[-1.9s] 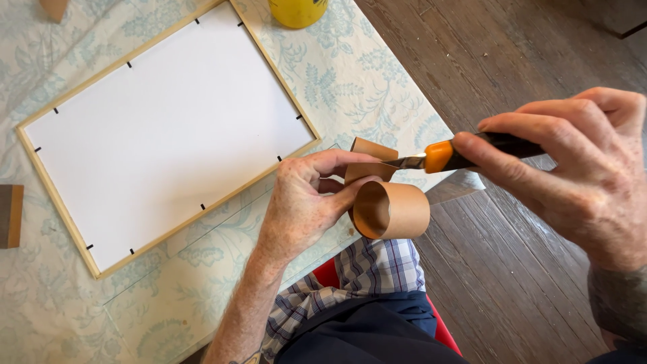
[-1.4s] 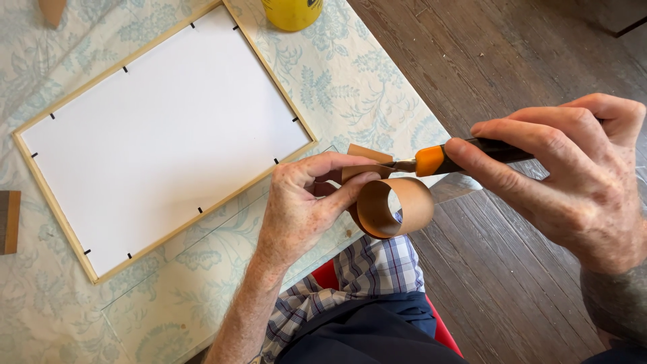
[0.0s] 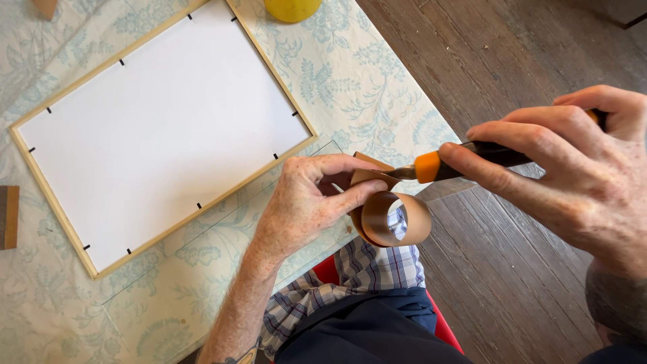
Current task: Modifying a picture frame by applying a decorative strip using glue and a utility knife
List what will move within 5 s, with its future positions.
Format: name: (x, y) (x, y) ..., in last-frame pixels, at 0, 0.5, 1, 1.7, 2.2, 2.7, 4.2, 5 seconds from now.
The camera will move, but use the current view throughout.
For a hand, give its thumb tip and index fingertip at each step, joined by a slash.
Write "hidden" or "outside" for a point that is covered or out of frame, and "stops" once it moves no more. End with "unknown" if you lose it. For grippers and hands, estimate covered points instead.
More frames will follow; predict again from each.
orange and black utility knife: (477, 157) (474, 159) (472, 152) (418, 99) (390, 122) (394, 129) stops
long brown paper tape strip: (394, 216) (396, 214) (401, 207) (338, 76) (314, 156) (330, 260) (411, 217) (419, 221)
small curled brown tape piece: (372, 161) (370, 160) (345, 104) (317, 43) (315, 64) stops
left hand: (382, 188)/(389, 175) (382, 184)/(391, 172) (385, 181)/(391, 173) (326, 65)/(322, 39) (306, 132)/(306, 122) (313, 208)/(317, 191) (409, 181)/(400, 182) (411, 189)/(399, 184)
right hand: (480, 142)/(442, 142) (483, 140)/(442, 143) (476, 131)/(437, 138) (412, 115)/(412, 88) (355, 130)/(356, 115) (326, 244)/(322, 219) (417, 244)/(415, 240) (433, 254)/(430, 254)

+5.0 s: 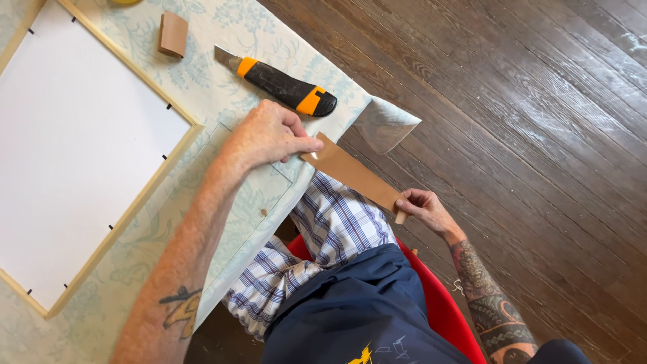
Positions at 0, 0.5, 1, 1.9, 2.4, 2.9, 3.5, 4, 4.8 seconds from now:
long brown paper tape strip: (357, 176) (351, 170) (311, 155) (220, 107) (178, 95) (215, 113) (351, 173) (270, 222) (174, 232)
left hand: (315, 148)/(306, 146) (308, 140)/(297, 139) (247, 113)/(237, 113) unknown
right hand: (394, 203)/(393, 203) (395, 200)/(393, 201) (381, 184)/(379, 185) (360, 184)/(363, 186) (324, 159)/(331, 168) (348, 161)/(353, 170) (395, 186)/(400, 196) (381, 172)/(379, 159) (194, 158)/(180, 158)

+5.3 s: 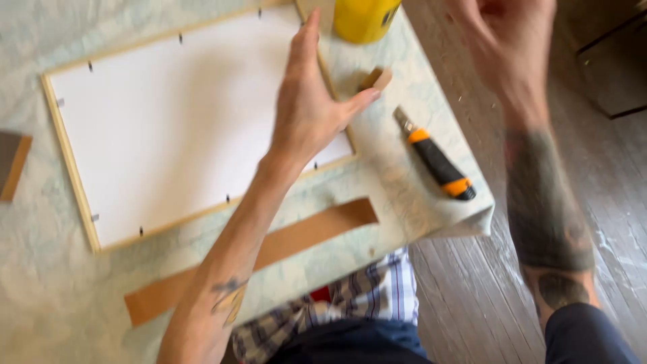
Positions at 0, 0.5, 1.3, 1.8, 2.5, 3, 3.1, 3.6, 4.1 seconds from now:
long brown paper tape strip: (265, 250) (265, 250) (265, 250) (265, 250) (265, 250) (265, 250) (265, 250) (301, 235) (292, 239)
yellow plastic cup: (363, 17) outside (387, 29) (384, 29) (379, 9) (358, 69) (358, 69) hidden hidden
black foam brush with wooden handle: hidden outside (385, 26) (397, 13) (404, 7) (346, 179) (329, 228) (193, 294) (176, 299)
left hand: (378, 90)/(313, 12) (400, 30)/outside (386, 56)/outside (382, 67)/outside (395, 46)/outside unknown
right hand: outside/(461, 4) outside (386, 25)/(397, 21) outside outside unknown

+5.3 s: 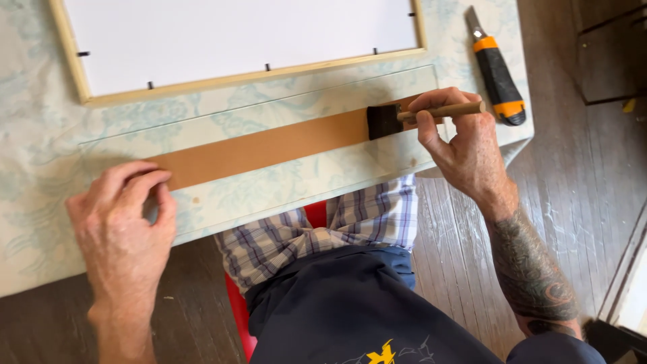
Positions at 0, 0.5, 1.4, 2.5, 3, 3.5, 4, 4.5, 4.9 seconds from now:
long brown paper tape strip: (283, 145) (290, 143) (297, 139) (298, 135) (290, 142) (293, 147) (289, 141) (272, 158) (257, 157)
black foam brush with wooden handle: (407, 116) (475, 101) (286, 135) (231, 162) (348, 130) (481, 107) (415, 63) (151, 172) (43, 204)
left hand: (165, 186)/(165, 175) (158, 188)/(168, 177) (161, 184)/(161, 175) (164, 183)/(158, 172) (161, 186)/(162, 176) (160, 186)/(163, 178) (255, 189)/(248, 173) (336, 178)/(277, 149) (335, 179)/(284, 162)
right hand: (418, 114)/(413, 108) (493, 92)/(486, 90) (291, 138)/(285, 129) (247, 168)/(238, 159) (357, 135)/(353, 123) (493, 102)/(488, 99) (459, 49)/(446, 41) (145, 185)/(164, 163) (29, 222)/(48, 190)

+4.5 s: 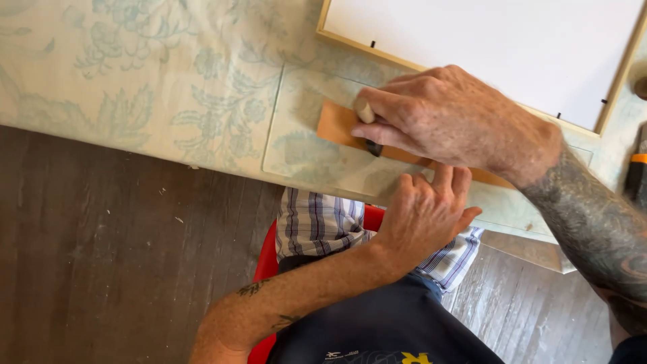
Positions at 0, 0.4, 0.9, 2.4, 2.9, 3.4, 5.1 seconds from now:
long brown paper tape strip: (445, 165) (426, 156) (451, 157) (472, 153) (479, 159) (484, 154) (478, 168)
black foam brush with wooden handle: (369, 126) (291, 108) (346, 114) hidden hidden hidden hidden
left hand: (479, 210)/(452, 159) (477, 211)/(447, 173) (473, 209)/(443, 164) (455, 189)/(451, 158) (449, 171)/(458, 152) (462, 166)/(464, 147) (304, 115)/(320, 74)
right hand: (359, 135)/(382, 124) (279, 117)/(295, 97) (339, 119)/(362, 117) unknown

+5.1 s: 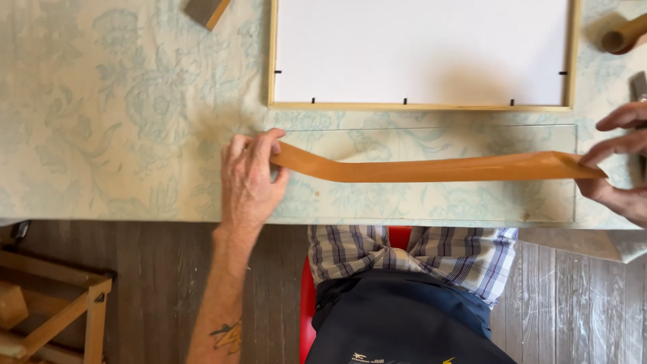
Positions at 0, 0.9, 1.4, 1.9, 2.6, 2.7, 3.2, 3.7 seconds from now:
long brown paper tape strip: (435, 171) (400, 96) (396, 106) (400, 105) (400, 107) (400, 107) stops
left hand: (283, 162)/(280, 131) (268, 99)/(266, 63) (251, 109)/(253, 77) (255, 109)/(255, 77) (260, 111)/(260, 80) (260, 111)/(260, 80) (258, 110)/(256, 78) (247, 112)/(243, 86)
right hand: (581, 173)/(588, 159) (572, 95)/(582, 106) (560, 101)/(585, 110) (558, 108)/(580, 109) (553, 116)/(567, 107) (553, 117)/(567, 107) (552, 117)/(566, 106) (579, 112)/(606, 80)

